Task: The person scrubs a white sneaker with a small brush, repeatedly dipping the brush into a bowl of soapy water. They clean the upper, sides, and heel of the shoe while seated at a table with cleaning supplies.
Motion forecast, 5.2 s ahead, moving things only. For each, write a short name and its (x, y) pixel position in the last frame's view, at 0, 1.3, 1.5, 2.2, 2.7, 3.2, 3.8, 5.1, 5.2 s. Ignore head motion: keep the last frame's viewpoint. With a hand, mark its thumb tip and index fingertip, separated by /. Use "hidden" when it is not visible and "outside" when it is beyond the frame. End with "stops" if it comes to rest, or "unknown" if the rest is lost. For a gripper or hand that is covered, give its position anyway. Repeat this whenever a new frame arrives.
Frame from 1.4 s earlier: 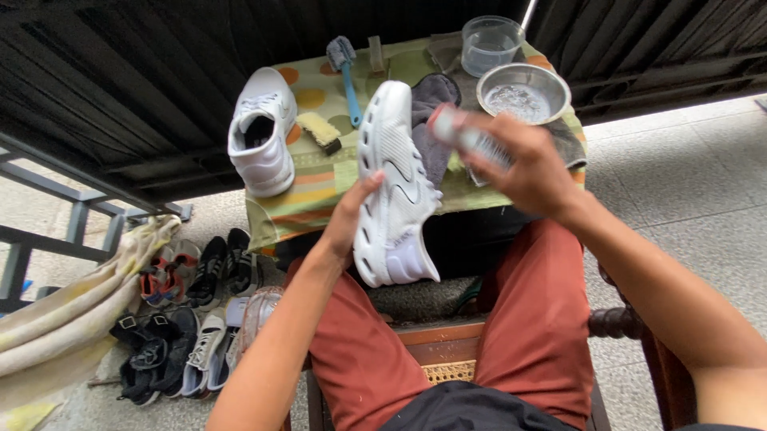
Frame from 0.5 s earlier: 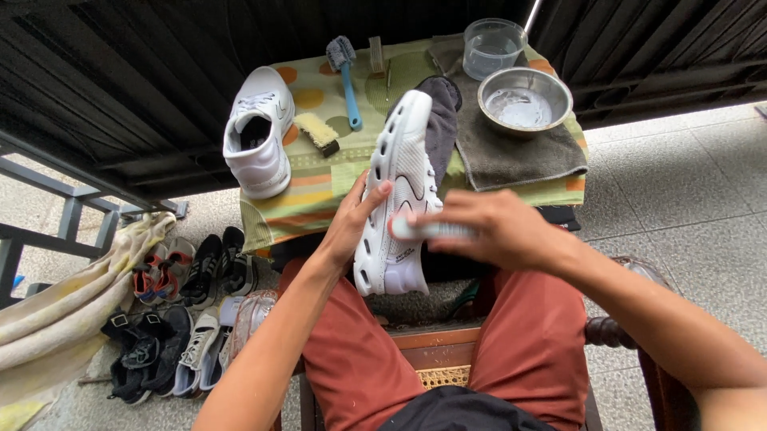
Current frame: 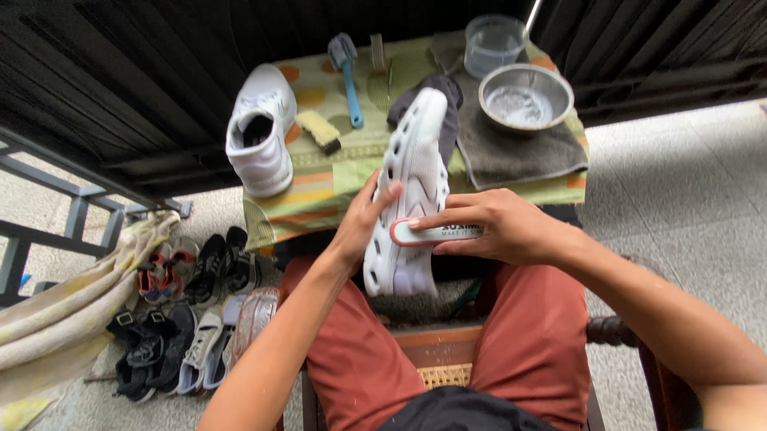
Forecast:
white sneaker: (409, 198) (427, 213) (432, 211) (433, 232) (427, 223) (420, 236) (409, 229) (382, 212) (383, 214)
red and white shoe brush: (436, 231) (479, 168) (487, 158) (491, 137) (479, 152) (471, 164) (521, 110) (446, 201) (462, 177)
left hand: (401, 177)/(397, 158) (415, 188)/(451, 187) (414, 179)/(455, 179) (445, 205)/(457, 203) (435, 208)/(436, 198) (426, 200)/(451, 211) (387, 194)/(427, 198) (376, 185)/(429, 200) (375, 185)/(429, 199)
right hand: (438, 232)/(426, 208) (467, 191)/(456, 151) (480, 174)/(474, 132) (464, 172)/(461, 145) (453, 172)/(453, 131) (462, 182)/(463, 148) (502, 126)/(511, 91) (428, 227)/(430, 191) (447, 199)/(448, 162)

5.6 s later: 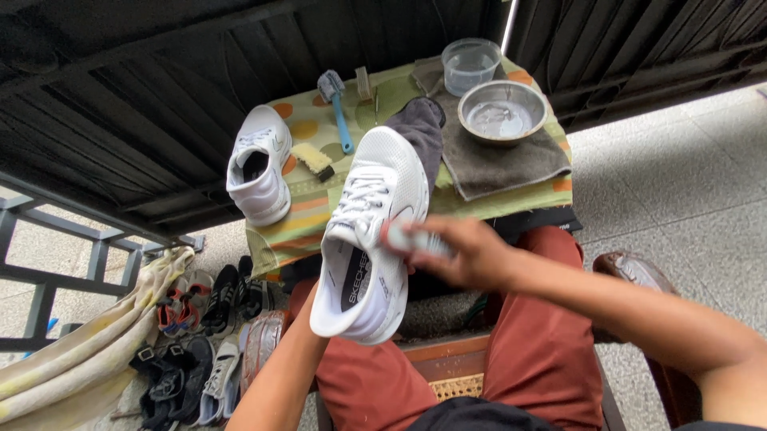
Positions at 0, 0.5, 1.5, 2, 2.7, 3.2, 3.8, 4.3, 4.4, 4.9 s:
white sneaker: (369, 233) (381, 232) (381, 231) (384, 231) (371, 225) hidden hidden hidden hidden (391, 236)
red and white shoe brush: (417, 239) (415, 251) (431, 175) (437, 169) (418, 253) (420, 222) (418, 231) (458, 125) (400, 200) (416, 186)
left hand: (363, 204)/(416, 211) (368, 200)/(417, 204) (369, 200)/(414, 202) (374, 198)/(417, 198) (365, 197)/(406, 194) unknown
right hand: (417, 247)/(411, 216) (413, 250)/(412, 219) (428, 203)/(426, 172) (421, 200)/(424, 168) (411, 251)/(412, 216) (416, 241)/(413, 207) (415, 232)/(416, 203) (453, 149)/(456, 115) (406, 198)/(404, 161) (412, 193)/(409, 158)

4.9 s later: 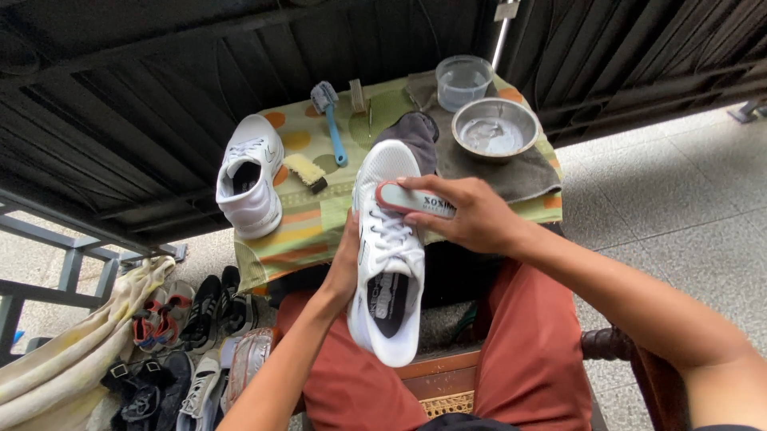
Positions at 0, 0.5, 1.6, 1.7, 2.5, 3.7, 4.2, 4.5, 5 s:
white sneaker: (387, 249) (346, 221) (300, 200) (306, 202) (372, 262) (352, 238) (285, 221) (291, 222) (309, 227)
red and white shoe brush: (416, 200) (422, 105) (322, 154) (316, 157) (316, 157) (316, 157) (316, 157) (328, 177) (488, 112)
thin metal pick: (370, 116) (370, 116) (356, 85) (355, 83) (414, 182) (408, 117) (376, 121) (358, 124) (358, 124)
left hand: (371, 203)/(391, 188) (304, 199)/(329, 175) (259, 181)/(298, 163) (259, 183)/(299, 160) (369, 267)/(386, 218) (334, 235)/(357, 208) (251, 211)/(264, 189) (260, 206)/(266, 188) (265, 216)/(316, 187)
right hand: (408, 205)/(406, 169) (423, 121)/(422, 82) (363, 94)/(372, 97) (361, 89)/(372, 85) (401, 227)/(441, 118) (400, 104)/(409, 72) (341, 101)/(349, 99) (318, 163)/(340, 142) (488, 108)/(483, 112)

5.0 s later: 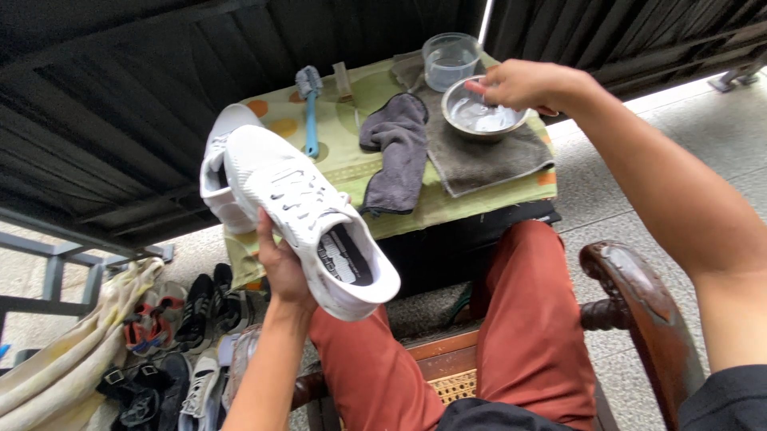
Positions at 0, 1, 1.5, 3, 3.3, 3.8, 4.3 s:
white sneaker: (307, 219) (380, 239) (379, 258) (370, 252) (376, 252) (382, 254) (384, 255)
red and white shoe brush: (489, 91) (375, 213) (378, 219) (374, 215) (376, 215) (373, 201) (359, 205)
left hand: (261, 210)/(312, 178) (366, 212)/(393, 194) (370, 233)/(388, 214) (342, 191)/(389, 205) (346, 195)/(385, 202) (363, 206)/(392, 201) (363, 217)/(368, 197)
right hand: (484, 90)/(478, 95) (397, 195)/(388, 163) (393, 226)/(388, 204) (398, 239)/(386, 213) (393, 236)/(387, 209) (393, 229)/(387, 202) (386, 237)/(379, 211)

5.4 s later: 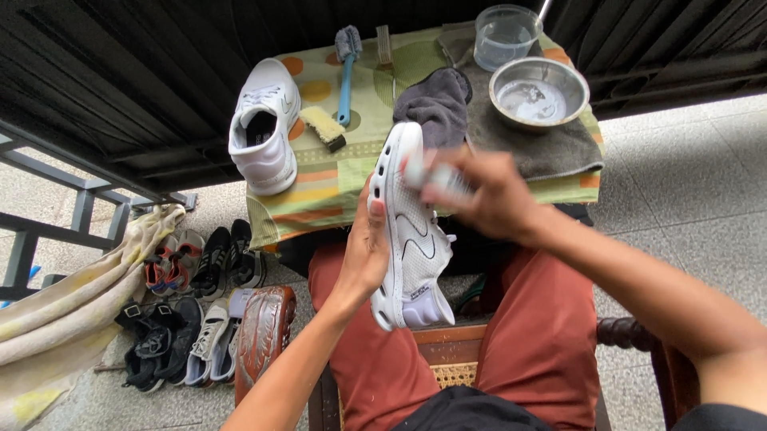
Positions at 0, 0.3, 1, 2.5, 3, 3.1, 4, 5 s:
white sneaker: (410, 230) (408, 230) (412, 231) (411, 233) (398, 226) (394, 222) (388, 222) (415, 239)
red and white shoe brush: (437, 177) (435, 192) (453, 139) (435, 185) (423, 201) (417, 225) (425, 219) (467, 128)
left hand: (378, 196)/(378, 166) (380, 196)/(375, 163) (388, 199)/(381, 166) (376, 192)/(384, 164) (353, 185)/(361, 163) (354, 183)/(363, 161) (345, 185)/(356, 170) (377, 181)/(425, 193)
right hand: (428, 195)/(426, 163) (426, 190)/(439, 165) (429, 176)/(440, 146) (421, 224)/(419, 197) (410, 244)/(410, 223) (409, 244)/(410, 223) (424, 252)/(415, 222) (449, 161)/(460, 134)

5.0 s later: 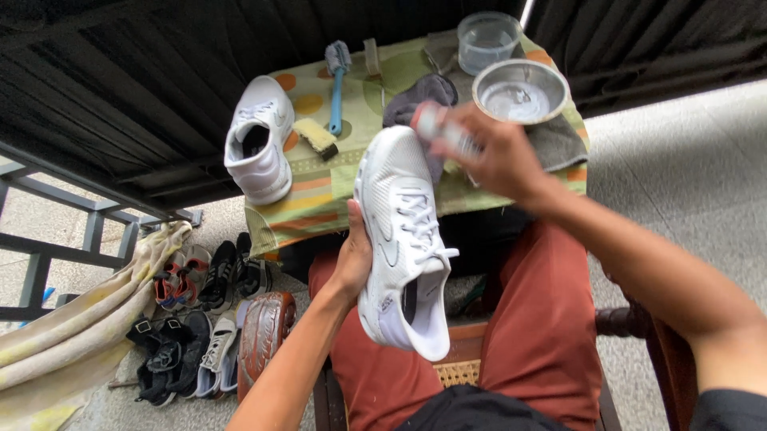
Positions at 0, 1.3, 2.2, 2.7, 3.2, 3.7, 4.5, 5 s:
white sneaker: (401, 239) (397, 237) (356, 228) (372, 235) (379, 237) (381, 237) (370, 231) (371, 240)
red and white shoe brush: (447, 132) (457, 134) (420, 180) (394, 252) (398, 260) (417, 202) (406, 229) (433, 173)
left hand: (360, 184)/(411, 196) (382, 206)/(403, 194) (351, 207)/(386, 193) (368, 201)/(401, 188) (371, 203)/(405, 190) (370, 208)/(405, 196) (364, 200)/(400, 188) (358, 210)/(394, 199)
right hand: (432, 164)/(441, 138) (450, 140)/(450, 110) (411, 196)/(400, 160) (393, 249)/(380, 222) (400, 249)/(391, 224) (413, 220)/(401, 189) (408, 239)/(392, 214) (420, 207)/(408, 174)

